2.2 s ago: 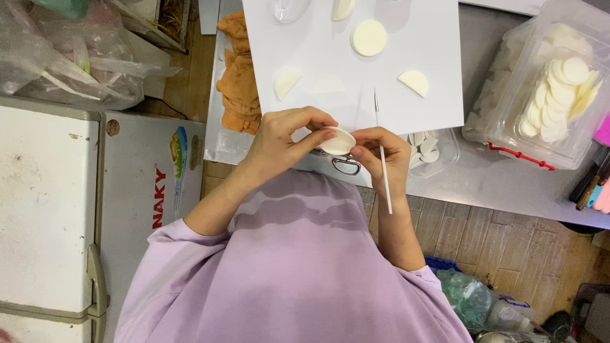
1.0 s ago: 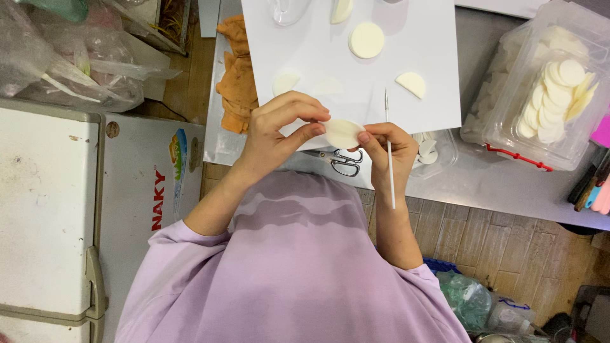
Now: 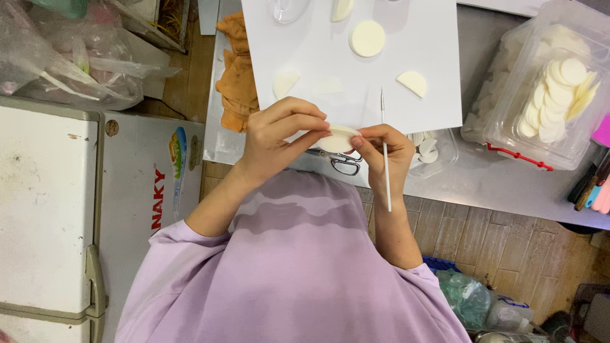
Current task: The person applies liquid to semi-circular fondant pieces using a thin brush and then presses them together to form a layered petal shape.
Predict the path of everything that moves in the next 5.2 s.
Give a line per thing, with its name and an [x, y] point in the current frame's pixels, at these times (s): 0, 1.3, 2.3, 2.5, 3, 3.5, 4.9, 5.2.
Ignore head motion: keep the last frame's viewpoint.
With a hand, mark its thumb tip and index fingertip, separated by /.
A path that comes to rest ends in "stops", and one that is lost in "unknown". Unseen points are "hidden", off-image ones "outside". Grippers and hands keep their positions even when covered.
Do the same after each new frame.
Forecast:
thin white brush: [385, 152] [385, 154] [394, 143] [393, 120] [373, 147] [382, 146] [335, 134] [321, 125]
folded white fondant piece: [338, 140] [340, 138] [333, 127] [318, 122] [329, 148] [339, 150] [290, 143] [274, 121]
folded white fondant piece: hidden hidden hidden [353, 104] [357, 92] stops
left hand: [327, 130]/[323, 122] [327, 130]/[319, 131] [319, 120]/[309, 114] [311, 117]/[302, 110] [325, 142]/[323, 130] [318, 143]/[324, 136] [260, 156]/[267, 139] [251, 133]/[260, 107]
right hand: [354, 137]/[357, 135] [356, 138]/[357, 136] [365, 127]/[369, 122] [364, 110]/[371, 99] [346, 151]/[345, 142] [359, 144]/[358, 141] [307, 131]/[314, 116] [290, 116]/[305, 97]

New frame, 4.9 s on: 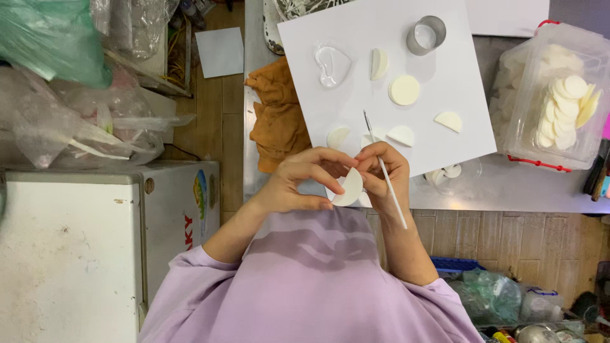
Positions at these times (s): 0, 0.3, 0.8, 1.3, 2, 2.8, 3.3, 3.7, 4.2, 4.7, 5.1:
thin white brush: [385, 171] [375, 167] [357, 170] [407, 80] [384, 52] [400, 184] [405, 179] [411, 185] [376, 72] [382, 128] [377, 129]
folded white fondant piece: [349, 188] [334, 169] [320, 155] [292, 135] [286, 135] [313, 159] [312, 159] [311, 151] [298, 121] [300, 129] [303, 131]
left hand: [330, 207]/[336, 191] [320, 186]/[323, 161] [301, 160]/[319, 149] [272, 136]/[288, 131] [260, 137]/[279, 129] [281, 152]/[308, 149] [283, 152]/[308, 149] [282, 147]/[308, 143] [301, 140]/[278, 96] [304, 148]/[296, 101] [307, 153]/[301, 106]
right hand: [357, 171]/[361, 156] [345, 161]/[354, 141] [314, 157]/[321, 156] [381, 72]/[380, 65] [351, 55]/[354, 60] [351, 189]/[340, 164] [352, 172]/[349, 158] [344, 163]/[353, 152] [354, 66]/[354, 70] [348, 123]/[342, 123] [339, 125]/[335, 125]

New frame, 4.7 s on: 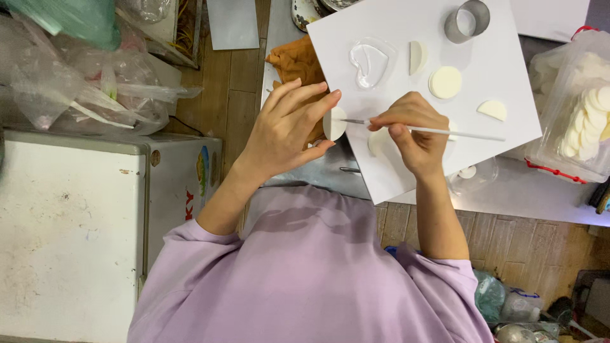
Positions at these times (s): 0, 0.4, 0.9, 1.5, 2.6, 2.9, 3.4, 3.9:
thin white brush: [422, 130] [416, 129] [412, 131] [376, 161] [451, 197] [451, 196] [421, 185] [415, 181]
folded white fondant piece: [335, 123] [337, 126] [337, 127] [355, 168] [441, 173] [440, 171] [397, 153] [394, 150]
folded white fondant piece: [377, 142] [377, 142] [377, 142] [377, 142] [427, 143] [436, 143] [401, 150] [400, 148]
left hand: [334, 142]/[337, 95] [337, 147]/[342, 100] [336, 147]/[340, 102] [347, 188]/[341, 137] [411, 143]/[425, 136] [416, 144]/[412, 141] [383, 150]/[377, 152] [382, 155]/[373, 157]
right hand: [389, 121]/[378, 119] [377, 122]/[369, 122] [375, 125]/[369, 121] [370, 169]/[356, 154] [450, 181]/[447, 182] [449, 179]/[449, 181] [397, 163]/[402, 164] [393, 155]/[399, 156]

